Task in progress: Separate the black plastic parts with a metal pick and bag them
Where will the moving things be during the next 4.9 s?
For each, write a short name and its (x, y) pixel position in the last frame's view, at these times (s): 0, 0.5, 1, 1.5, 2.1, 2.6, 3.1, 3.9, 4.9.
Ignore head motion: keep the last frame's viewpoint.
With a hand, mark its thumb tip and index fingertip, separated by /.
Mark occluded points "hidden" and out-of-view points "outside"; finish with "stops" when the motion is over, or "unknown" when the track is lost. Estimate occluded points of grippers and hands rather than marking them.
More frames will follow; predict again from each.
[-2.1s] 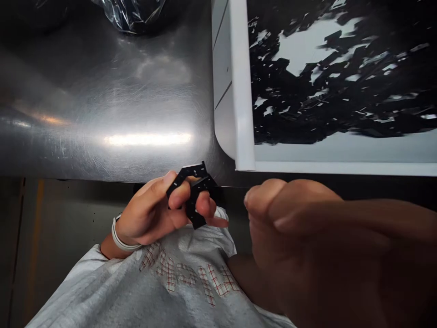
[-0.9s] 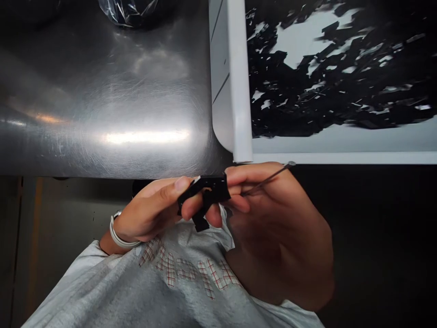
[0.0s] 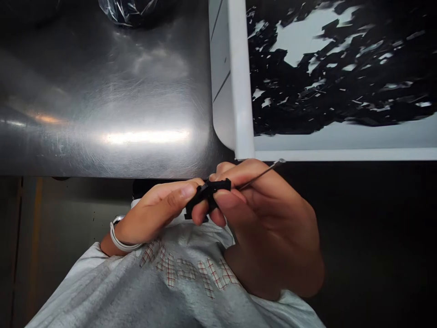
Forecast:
thin metal pick: (251, 180) (252, 180) (284, 189) (270, 186) (248, 192) (248, 194) (239, 191) (254, 188) (248, 185)
interlocked black plastic parts: (208, 194) (208, 193) (199, 182) (199, 181) (199, 189) (200, 192) (199, 186) stops
left hand: (190, 175)/(193, 227) (200, 174)/(187, 220) (183, 160)/(170, 205) (181, 162)/(171, 210) (182, 167)/(174, 220) (192, 170)/(162, 212) (195, 167)/(172, 203) (198, 165)/(172, 203) (191, 167)/(186, 205)
right hand: (207, 187)/(225, 210) (208, 184)/(223, 209) (268, 179)/(235, 188) (234, 181)/(215, 183) (207, 193)/(209, 195) (209, 196)/(218, 205) (210, 181)/(212, 182) (217, 176)/(218, 187) (215, 176)/(218, 187)

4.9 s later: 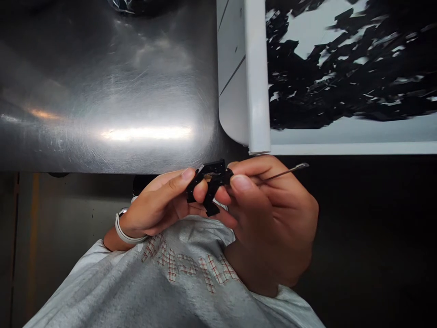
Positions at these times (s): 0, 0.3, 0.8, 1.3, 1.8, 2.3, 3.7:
thin metal pick: (263, 180) (253, 180) (260, 187) (279, 181) (316, 196) (352, 213) (291, 189)
interlocked black plastic parts: (210, 182) (211, 189) (218, 196) (227, 195) (241, 211) (258, 221) (236, 207)
left hand: (202, 162)/(194, 202) (198, 172)/(197, 216) (195, 184)/(210, 235) (205, 188)/(220, 234) (220, 203)/(213, 252) (246, 220)/(227, 268) (221, 178)/(199, 231)
right hand: (227, 171)/(229, 183) (219, 172)/(219, 183) (239, 186)/(223, 196) (243, 177)/(239, 191) (251, 185)/(252, 210) (275, 203)/(261, 223) (254, 180)/(239, 196)

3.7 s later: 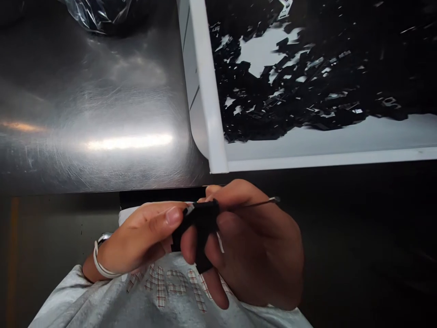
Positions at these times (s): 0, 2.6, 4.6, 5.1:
thin metal pick: (244, 206) (254, 200) hidden hidden
interlocked black plastic parts: (199, 226) (195, 215) hidden hidden
left hand: (182, 199)/(170, 252) (177, 200)/(176, 240) unknown
right hand: (211, 200)/(206, 212) (215, 200)/(225, 215) unknown

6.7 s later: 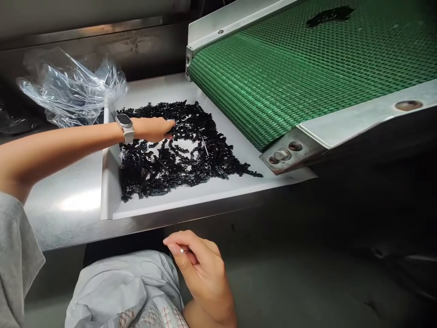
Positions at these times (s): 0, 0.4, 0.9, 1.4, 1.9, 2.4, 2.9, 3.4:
thin metal pick: (182, 251) (187, 243) (160, 176) (158, 180) (145, 197) (119, 218) (101, 236) (91, 233)
interlocked black plastic parts: (169, 134) (161, 132) (143, 162) (145, 166) (130, 180) (96, 203) (86, 208) (82, 209)
left hand: (172, 138)/(168, 133) (172, 127)/(170, 137) (156, 147)/(158, 160) (140, 171)/(153, 157) (121, 185)/(128, 157) (76, 189)/(98, 170) (75, 207)/(85, 204) (85, 207)/(93, 205)
right hand: (169, 237)/(164, 250) (169, 227)/(164, 241) (146, 171)/(145, 169) (142, 174)/(147, 176) (126, 191)/(133, 193) (101, 214)/(100, 217) (87, 223)/(81, 214) (75, 223)/(72, 218)

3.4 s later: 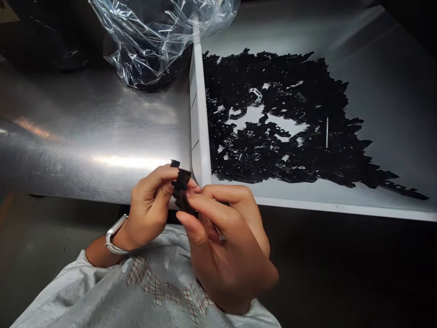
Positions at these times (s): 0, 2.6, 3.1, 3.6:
thin metal pick: (215, 229) (218, 209) (228, 204) hidden
interlocked black plastic parts: (182, 187) (191, 201) (185, 195) (185, 195)
left hand: (179, 183)/(198, 186) (163, 209)/(168, 227) (182, 202)/(187, 242) (184, 211)/(188, 241)
right hand: (179, 205)/(173, 196) (197, 212)/(221, 207) (211, 195)/(188, 217) unknown

